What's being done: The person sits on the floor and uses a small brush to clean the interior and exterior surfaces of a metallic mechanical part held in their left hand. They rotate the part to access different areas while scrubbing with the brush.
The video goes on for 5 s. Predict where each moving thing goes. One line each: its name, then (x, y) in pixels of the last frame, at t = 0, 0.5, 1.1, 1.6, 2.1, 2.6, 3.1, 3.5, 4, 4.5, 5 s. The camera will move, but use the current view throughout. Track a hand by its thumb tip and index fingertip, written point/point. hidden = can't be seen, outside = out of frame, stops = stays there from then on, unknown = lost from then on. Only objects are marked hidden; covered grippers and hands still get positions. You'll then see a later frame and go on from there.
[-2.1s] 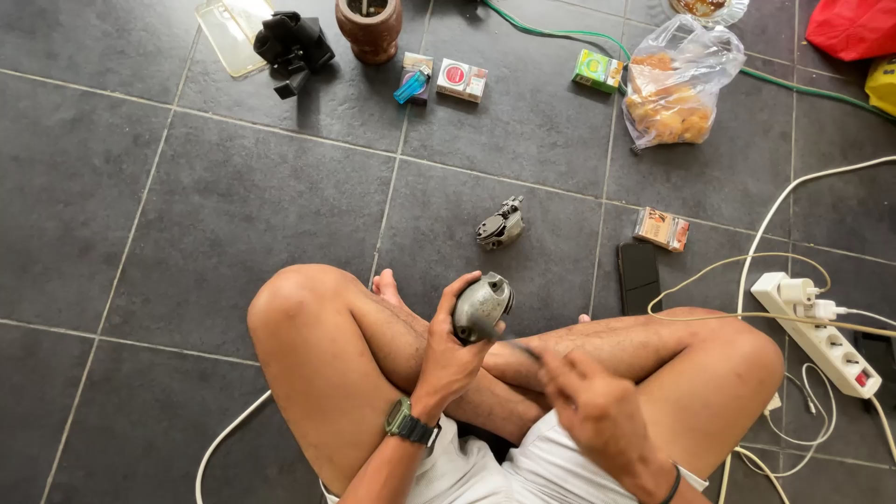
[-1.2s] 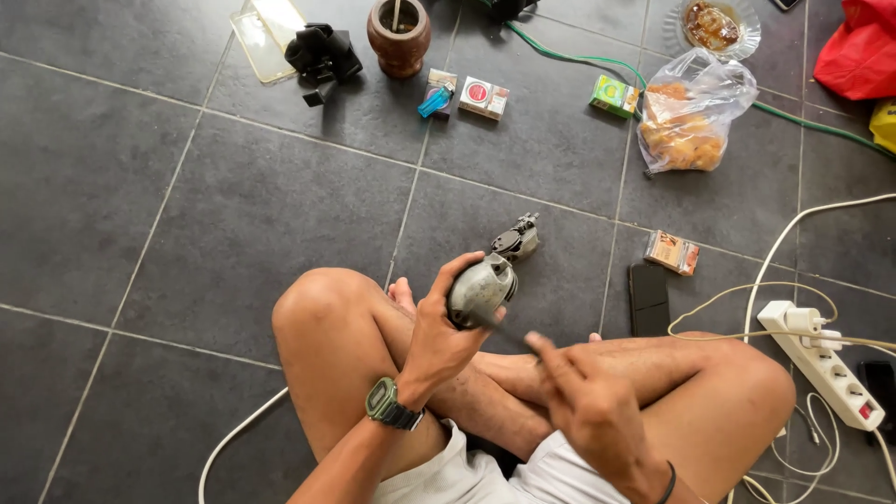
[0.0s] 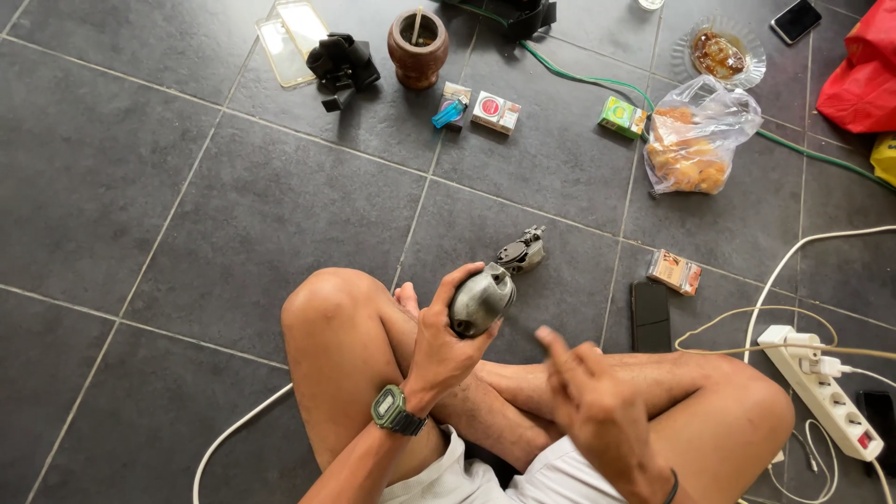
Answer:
rounded gray metal housing: (480, 300) (476, 298) (472, 297) (475, 300) (472, 299) (472, 298) (476, 300) (482, 306) (481, 304) (477, 308) (469, 341)
small black cleaning brush: (532, 336) (512, 340) (533, 314) (543, 304) (527, 318) (524, 328) (520, 334) (533, 327) (515, 352) (512, 355) (533, 364)
left hand: (500, 320)/(484, 267) (495, 316)/(480, 267) (494, 314)/(477, 264) (495, 317)/(479, 265) (496, 314)/(477, 265) (494, 314)/(477, 264) (489, 323)/(475, 265) (483, 329)/(482, 271) (476, 332)/(480, 272) (486, 330)/(479, 277) (491, 358)/(473, 306)
right hand: (549, 373)/(547, 328) (539, 378)/(532, 336) (557, 354)/(555, 315) (567, 343)/(566, 310) (555, 358)/(551, 320) (548, 369)/(544, 331) (542, 373)/(540, 333) (559, 363)/(556, 325) (544, 389)/(540, 348) (566, 393)/(583, 341) (569, 409)/(564, 370)

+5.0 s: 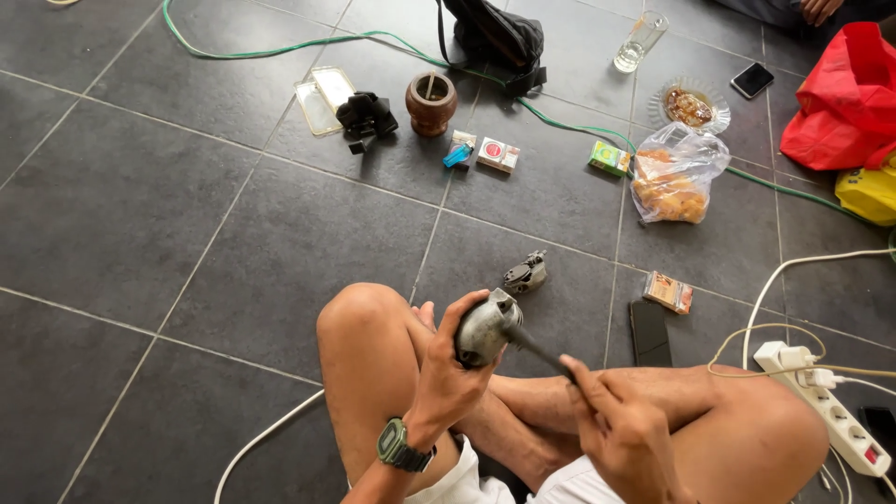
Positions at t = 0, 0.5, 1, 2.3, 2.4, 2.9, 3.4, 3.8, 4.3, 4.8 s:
rounded gray metal housing: (486, 329) (502, 372) (508, 379) (577, 369) (575, 369) stops
small black cleaning brush: (543, 354) (571, 382) (566, 424) (615, 425) (634, 415) (612, 424) (625, 405) (633, 400) (627, 408) (640, 395)
left hand: (506, 346)/(489, 297) (524, 392)/(504, 326) (519, 408)/(508, 328) (588, 398)/(592, 323) (599, 395)/(587, 325) (581, 391)/(579, 324) (592, 389)/(579, 320) stops
right hand: (577, 395)/(571, 357) (610, 427)/(613, 394) (623, 444)/(602, 420) (650, 467)/(655, 440) (658, 458)/(671, 429) (635, 463)/(654, 436) (646, 455)/(661, 421) (659, 451)/(668, 413) (651, 453)/(667, 422) (664, 441)/(674, 412)

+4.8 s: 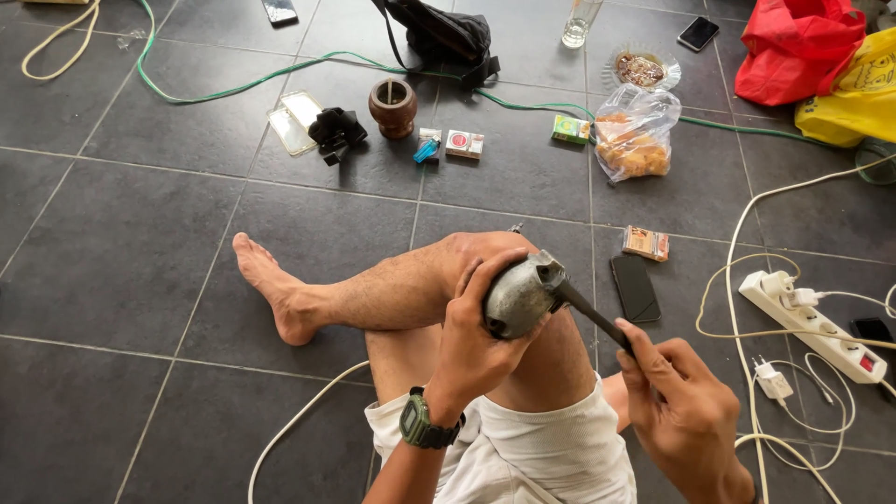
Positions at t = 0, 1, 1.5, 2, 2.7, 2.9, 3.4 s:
small black cleaning brush: (598, 318) (596, 316) (605, 314) (603, 315) (578, 342) (554, 352) (558, 356)
right hand: (625, 355)/(627, 325) (626, 359)/(630, 322) (634, 354)/(635, 319) (634, 354)/(632, 322) (608, 377)/(608, 340) (601, 382)/(591, 352) (602, 384)/(593, 353)

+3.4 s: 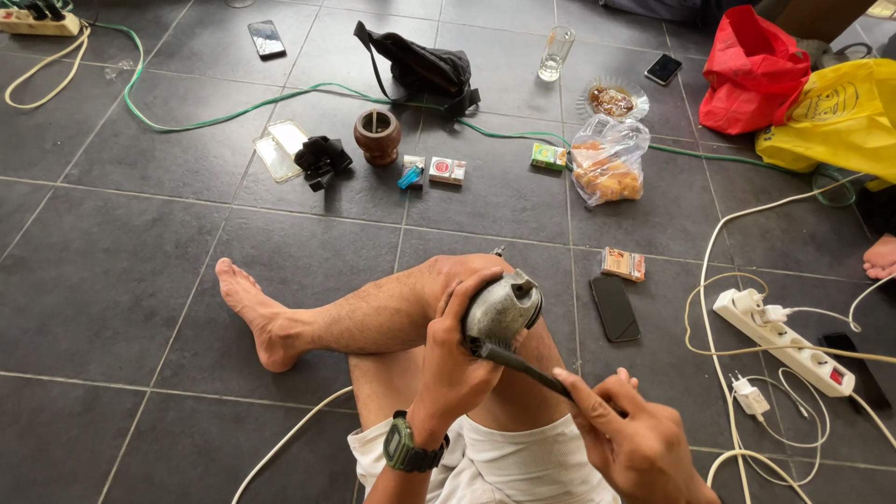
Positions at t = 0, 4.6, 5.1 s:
rounded gray metal housing: (501, 312) (508, 280) (510, 289)
small black cleaning brush: (535, 374) (578, 321) (585, 321)
left hand: (523, 331)/(499, 273) (527, 304)/(503, 249) (529, 304)/(502, 252)
right hand: (578, 400)/(568, 370) (639, 381)/(596, 343) (619, 347)/(606, 319)

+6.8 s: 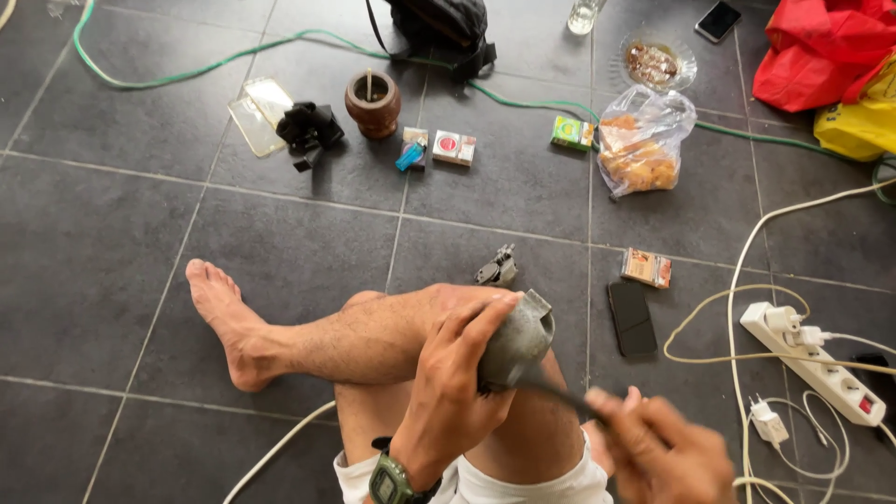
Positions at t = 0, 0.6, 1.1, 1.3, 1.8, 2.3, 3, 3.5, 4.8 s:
small black cleaning brush: (564, 399) (588, 362) (588, 353) (576, 371) (575, 360) (580, 354) (572, 367) (568, 373) (552, 382)
left hand: (512, 356)/(508, 298) (541, 367)/(498, 297) (533, 363)/(504, 297) (520, 356)/(498, 295) (518, 356)/(493, 292) stops
right hand: (619, 404)/(606, 382) (623, 394)/(607, 370) (611, 396)/(602, 369) (598, 405)/(593, 376) (603, 408)/(593, 370) (606, 397)/(601, 363) (595, 397)/(593, 367) (602, 395)/(596, 359) (603, 400)/(581, 377)

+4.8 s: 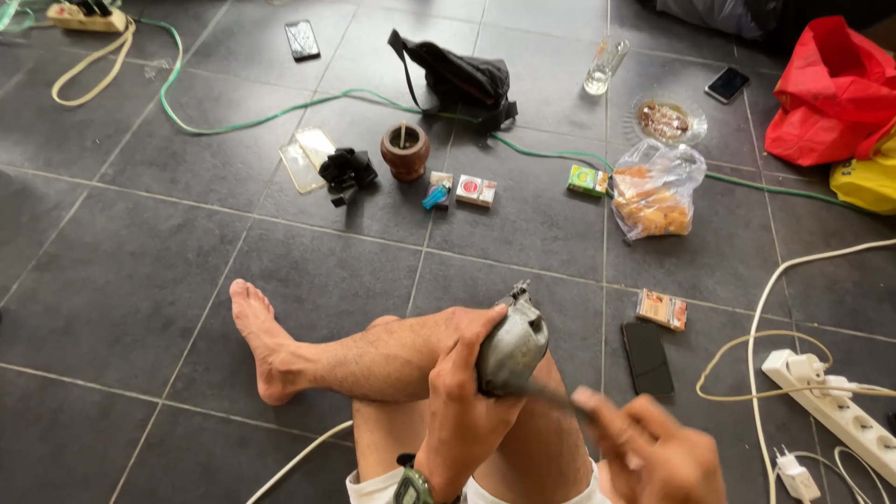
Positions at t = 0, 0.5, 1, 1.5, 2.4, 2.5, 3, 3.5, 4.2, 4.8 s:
rounded gray metal housing: (512, 349) (538, 375) (540, 372) (540, 389) (516, 359) stops
small black cleaning brush: (556, 400) (604, 358) (612, 346) (630, 378) (608, 359) (582, 371) (590, 370) (607, 328) (563, 327) (558, 335)
left hand: (519, 372)/(500, 314) (565, 401)/(523, 331) (559, 433)/(481, 332) (572, 425)/(520, 351) (537, 378)/(515, 316) (533, 378)/(512, 315) (539, 382)/(518, 324) (535, 387)/(517, 322) (539, 380)/(525, 312) (538, 378)/(522, 308)
right hand: (605, 421)/(583, 395) (621, 395)/(615, 377) (582, 384)/(597, 377) (586, 412)/(608, 415) (635, 401)/(628, 362) (619, 412)/(611, 365) (634, 401)/(616, 360) (622, 322)/(642, 328) (570, 321)/(605, 302) (541, 334)/(577, 327)

